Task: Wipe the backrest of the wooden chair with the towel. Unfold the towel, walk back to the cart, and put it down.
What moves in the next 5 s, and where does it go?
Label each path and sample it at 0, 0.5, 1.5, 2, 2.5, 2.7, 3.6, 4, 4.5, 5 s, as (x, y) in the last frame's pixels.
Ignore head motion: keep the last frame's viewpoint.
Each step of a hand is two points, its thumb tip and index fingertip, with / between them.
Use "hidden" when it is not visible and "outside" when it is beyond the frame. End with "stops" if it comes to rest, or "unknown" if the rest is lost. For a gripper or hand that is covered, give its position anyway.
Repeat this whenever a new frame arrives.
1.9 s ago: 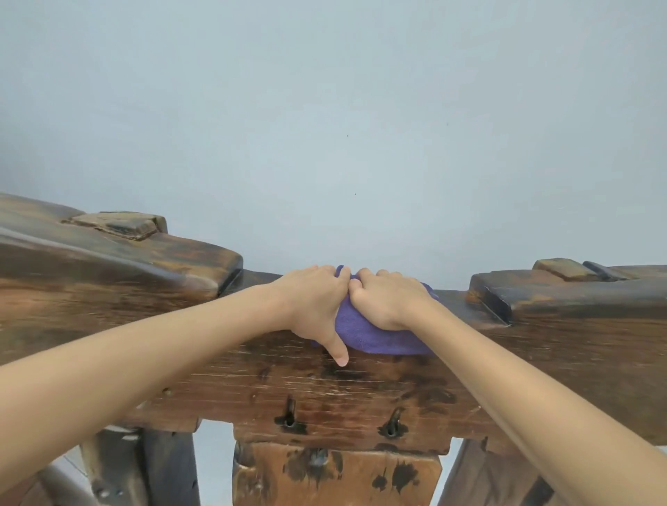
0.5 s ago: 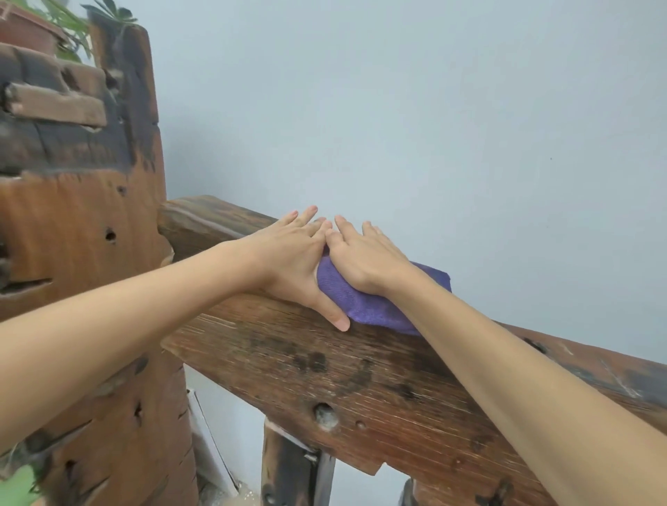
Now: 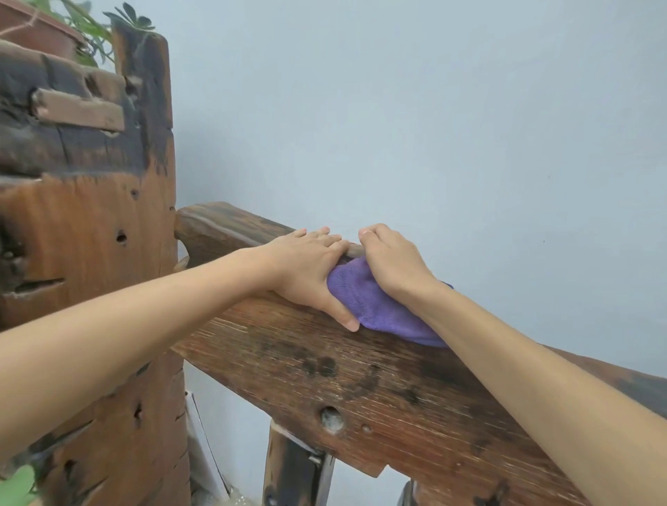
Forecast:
purple towel: (384, 305) (389, 305) (262, 242) (197, 246) (98, 341) (97, 430) hidden hidden hidden hidden
left hand: (358, 326)/(350, 245) (366, 271)/(336, 276) (234, 202)/(211, 220) (162, 223)/(128, 242) (84, 267)/(56, 301) (85, 292)/(81, 324) outside outside unknown
right hand: (364, 231)/(355, 240) (386, 262)/(375, 241) (255, 206)/(254, 229) (157, 209)/(165, 226) (124, 263)/(101, 260) (161, 287)/(152, 271) outside unknown

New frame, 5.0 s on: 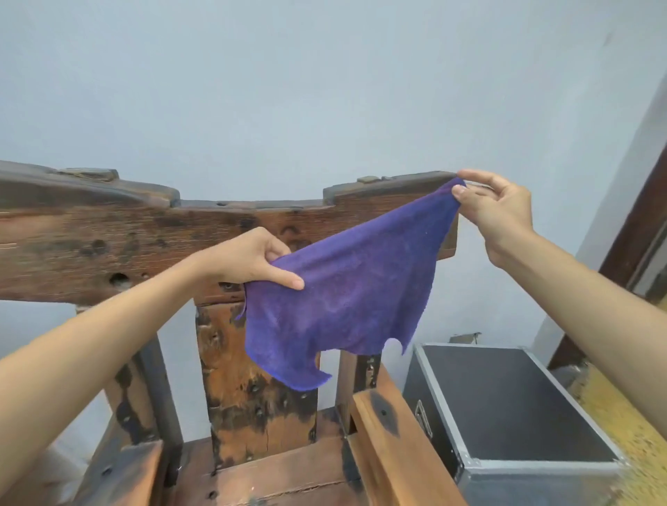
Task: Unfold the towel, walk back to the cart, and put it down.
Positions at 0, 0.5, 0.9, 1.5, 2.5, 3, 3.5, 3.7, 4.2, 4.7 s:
purple towel: (344, 292) (408, 327) (469, 332) outside outside outside outside outside outside outside
left hand: (306, 279)/(297, 279) (312, 235)/(317, 245) (379, 238)/(383, 246) (602, 321)/(600, 336) outside outside outside outside outside outside
right hand: (456, 192)/(459, 177) (554, 230)/(559, 222) outside outside outside outside outside outside outside outside

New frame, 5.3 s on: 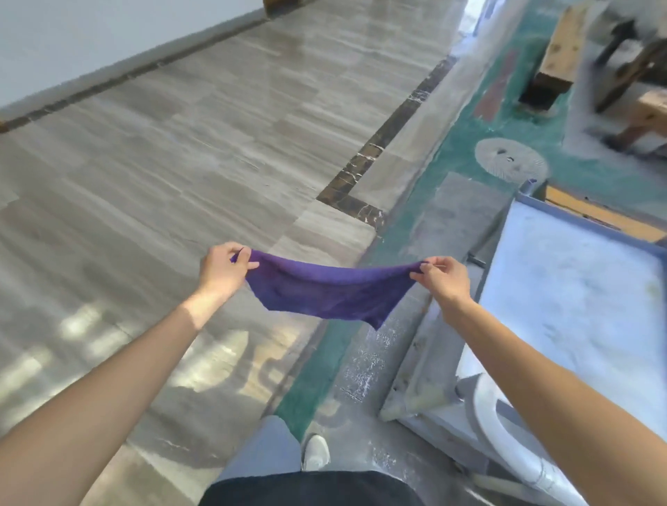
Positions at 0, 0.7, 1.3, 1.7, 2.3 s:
purple towel: (331, 291) (428, 218) (537, 239) (528, 272) (531, 267)
left hand: (243, 254)/(250, 259) (403, 153)/(406, 158) (583, 181)/(581, 189) (594, 240)/(588, 246) (643, 273)/outside
right hand: (417, 270)/(423, 266) (512, 274)/(505, 275) (590, 340)/(585, 339) (572, 372)/(577, 361) (583, 343)/(589, 361)

